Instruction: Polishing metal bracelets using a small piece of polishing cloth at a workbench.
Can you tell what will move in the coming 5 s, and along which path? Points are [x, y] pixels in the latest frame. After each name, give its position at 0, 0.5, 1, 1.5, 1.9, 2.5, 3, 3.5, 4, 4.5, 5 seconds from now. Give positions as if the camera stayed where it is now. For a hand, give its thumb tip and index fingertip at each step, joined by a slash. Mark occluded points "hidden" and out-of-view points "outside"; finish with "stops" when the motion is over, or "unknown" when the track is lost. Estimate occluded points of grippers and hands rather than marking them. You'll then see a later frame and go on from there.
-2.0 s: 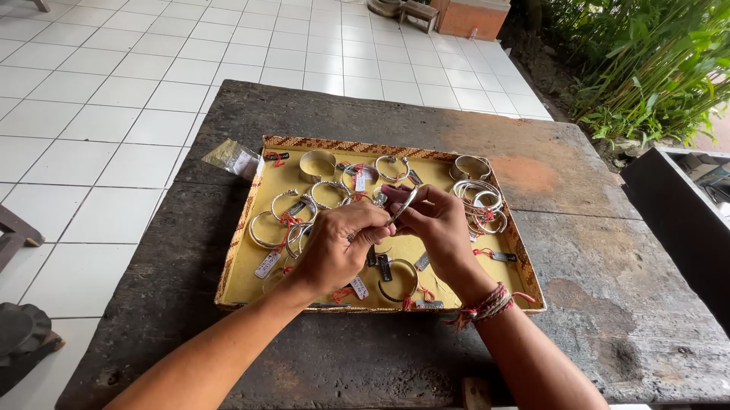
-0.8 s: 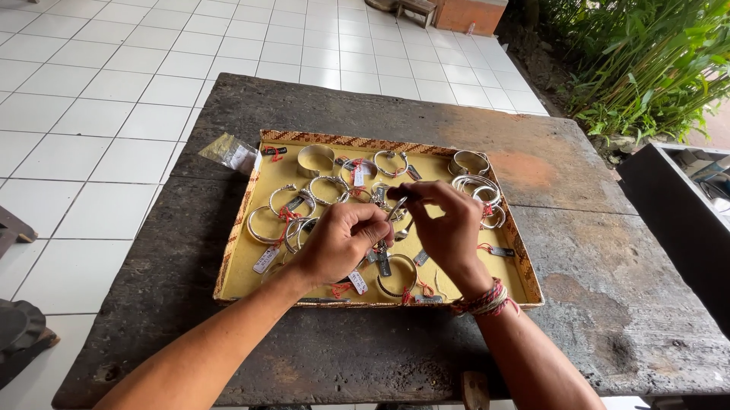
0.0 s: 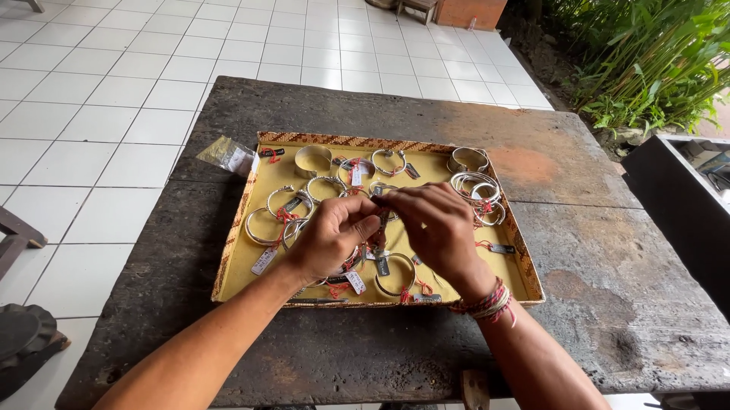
maroon polishing cloth: [381, 205] [379, 205] [380, 203] [387, 207] [387, 207] [387, 224] [396, 196] [392, 197] [408, 179] [400, 196] [414, 184]
thin smooth silver bangle: [383, 224] [383, 226] [381, 220] [393, 212] [393, 215] [375, 241] [371, 207] [365, 203] [379, 210] [380, 212] [356, 193]
left hand: [380, 218]/[387, 224] [381, 218]/[389, 228] [380, 219]/[389, 235] [388, 223]/[397, 228] [392, 228]/[394, 234] [373, 208]/[374, 222] [352, 218]/[371, 185] [369, 207]/[378, 201] [381, 218]/[390, 222] [386, 225]/[398, 221] [368, 203]/[379, 206]
right hand: [388, 200]/[381, 198] [388, 201]/[379, 202] [389, 198]/[380, 199] [394, 214]/[386, 209] [396, 210]/[388, 203] [379, 226]/[369, 220] [399, 195]/[396, 194] [399, 192]/[394, 190] [414, 180]/[409, 164] [395, 201]/[397, 191] [419, 179]/[419, 179]

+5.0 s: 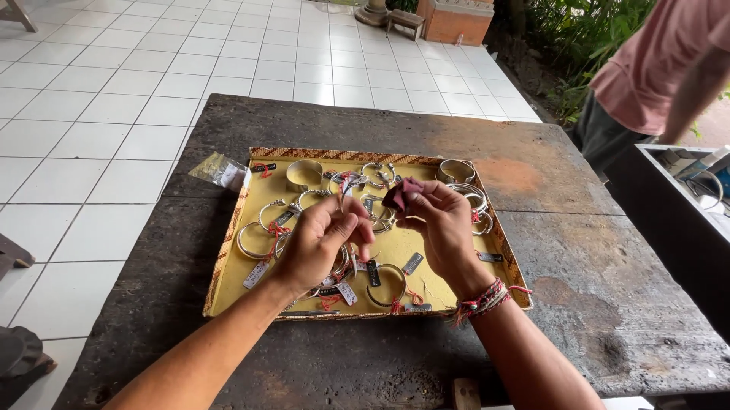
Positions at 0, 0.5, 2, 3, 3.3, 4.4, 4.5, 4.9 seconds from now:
maroon polishing cloth: [401, 195] [391, 199] [396, 203] [380, 213] [382, 210] [392, 201] [402, 195] [389, 205]
thin smooth silver bangle: [344, 205] [374, 230] [378, 223] [364, 225] [363, 222] [361, 210] [346, 196] [372, 199]
left hand: [356, 215]/[367, 217] [365, 230]/[378, 245] [369, 232]/[380, 237] [375, 227]/[374, 251] [376, 229]/[375, 254] [354, 212]/[365, 231] [344, 202]/[355, 222] [351, 209]/[360, 226]
right hand: [406, 190]/[406, 190] [392, 205]/[392, 174] [397, 202]/[393, 191] [391, 205]/[382, 204] [366, 220]/[357, 223] [392, 195]/[392, 192] [408, 186]/[404, 187] [398, 195]/[383, 198]

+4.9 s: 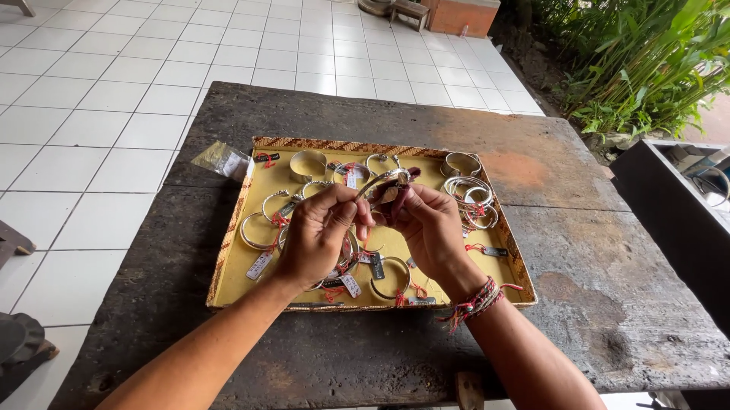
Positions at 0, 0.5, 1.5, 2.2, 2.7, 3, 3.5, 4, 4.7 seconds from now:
maroon polishing cloth: [395, 198] [400, 200] [502, 213] [499, 213] [481, 164] [408, 210] [396, 204] [387, 222] [382, 239]
thin smooth silver bangle: [382, 191] [404, 207] [491, 234] [484, 244] stops
dark textured silver cuff bracelet: [390, 278] [390, 278] [390, 278] [390, 278] [395, 274] [388, 239] [381, 228] [376, 228] [375, 242]
left hand: [357, 201]/[366, 219] [383, 225]/[398, 233] [336, 180]/[343, 177] [376, 246]/[376, 247] [387, 287]/[385, 289] [383, 243]/[384, 248] [373, 225]/[376, 232] [374, 223]/[378, 229] [384, 243]/[377, 254]
right hand: [404, 188]/[388, 190] [392, 196]/[391, 199] [507, 225]/[501, 213] [510, 214]/[503, 217] [489, 169]/[486, 160] [416, 216]/[420, 213] [399, 210]/[398, 207] [387, 231]/[379, 224] [376, 253]/[378, 252]

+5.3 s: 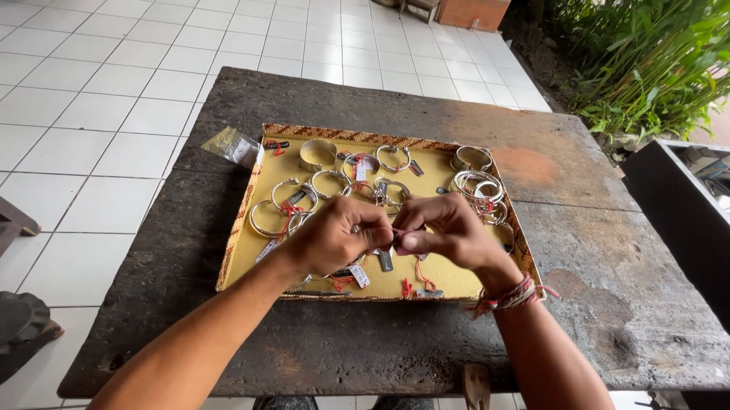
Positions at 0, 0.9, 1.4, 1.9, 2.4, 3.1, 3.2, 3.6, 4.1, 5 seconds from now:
maroon polishing cloth: [398, 238] [415, 242] [414, 225] [398, 204] [391, 210] [406, 208] [387, 216] [387, 212] [405, 199] [408, 197]
dark textured silver cuff bracelet: [392, 236] [397, 234] [395, 221] [389, 210] [384, 216] [391, 216] [380, 223] [380, 223] [391, 204] [393, 205]
left hand: [394, 235]/[388, 253] [391, 225]/[380, 250] [385, 209]/[379, 236] [382, 206]/[378, 232] [381, 209]/[380, 232] [383, 212]/[377, 235] [384, 214]/[378, 237] [383, 212]/[379, 235] [375, 201]/[370, 230] [379, 210]/[381, 231]
right hand: [397, 247]/[400, 253] [411, 242]/[411, 249] [408, 235]/[406, 230] [396, 217]/[399, 196] [391, 223]/[393, 205] [398, 218]/[401, 208] [386, 229]/[391, 221] [384, 228]/[387, 217] [403, 208]/[403, 192] [404, 205]/[407, 192]

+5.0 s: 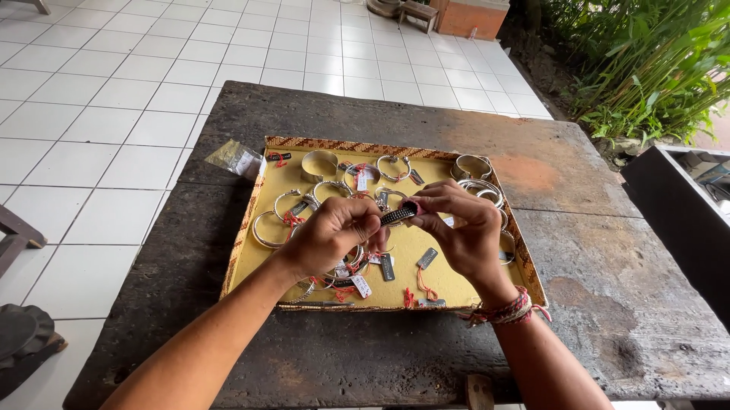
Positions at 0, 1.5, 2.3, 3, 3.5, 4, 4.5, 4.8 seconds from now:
maroon polishing cloth: [411, 208] [414, 228] [421, 240] [410, 231] [386, 214] [382, 206] [394, 216] [386, 202]
dark textured silver cuff bracelet: [396, 216] [394, 222] [396, 230] [391, 225] [383, 227] [388, 229] [396, 218] [394, 232]
left hand: [383, 221]/[385, 242] [387, 215]/[388, 227] [391, 229]/[395, 233] [382, 215]/[386, 225] [396, 222]/[393, 238] [396, 222]/[397, 235] [395, 227]/[398, 240] [390, 224]/[393, 240]
right hand: [408, 216]/[410, 203] [412, 214]/[410, 223] [409, 231]/[411, 234] [407, 229]/[405, 226] [391, 211]/[382, 210] [390, 209]/[378, 204] [407, 209]/[399, 198] [393, 206]/[380, 199]

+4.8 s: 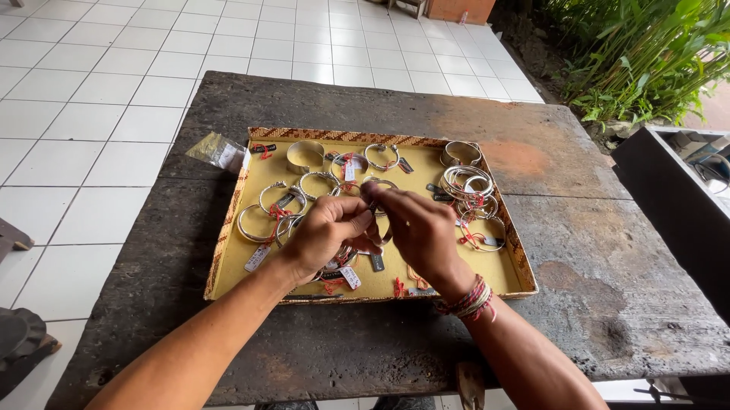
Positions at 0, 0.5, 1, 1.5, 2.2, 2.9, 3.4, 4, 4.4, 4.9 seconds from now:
maroon polishing cloth: [371, 191] [375, 198] [356, 189] [377, 198] [377, 190] [371, 192] [374, 190] [368, 184] [371, 198] [374, 216]
dark textured silver cuff bracelet: [380, 222] [385, 204] [377, 217] [383, 200] [391, 206] [380, 205] [385, 207] [378, 207] stops
left hand: [376, 214]/[379, 230] [379, 217]/[379, 235] [377, 212]/[376, 231] [378, 211]/[381, 229] [382, 221]/[378, 238] [378, 211]/[377, 234] [385, 217]/[393, 227] [379, 215]/[385, 234] [376, 213]/[379, 236] [360, 193]/[371, 210]
right hand: [378, 195]/[364, 188] [388, 204]/[379, 190] [380, 199]/[363, 198] [387, 201]/[381, 188] [383, 193]/[381, 186] [389, 193]/[383, 181] [395, 191]/[389, 180] [387, 194]/[375, 192] [387, 197]/[375, 191] [382, 221]/[382, 215]

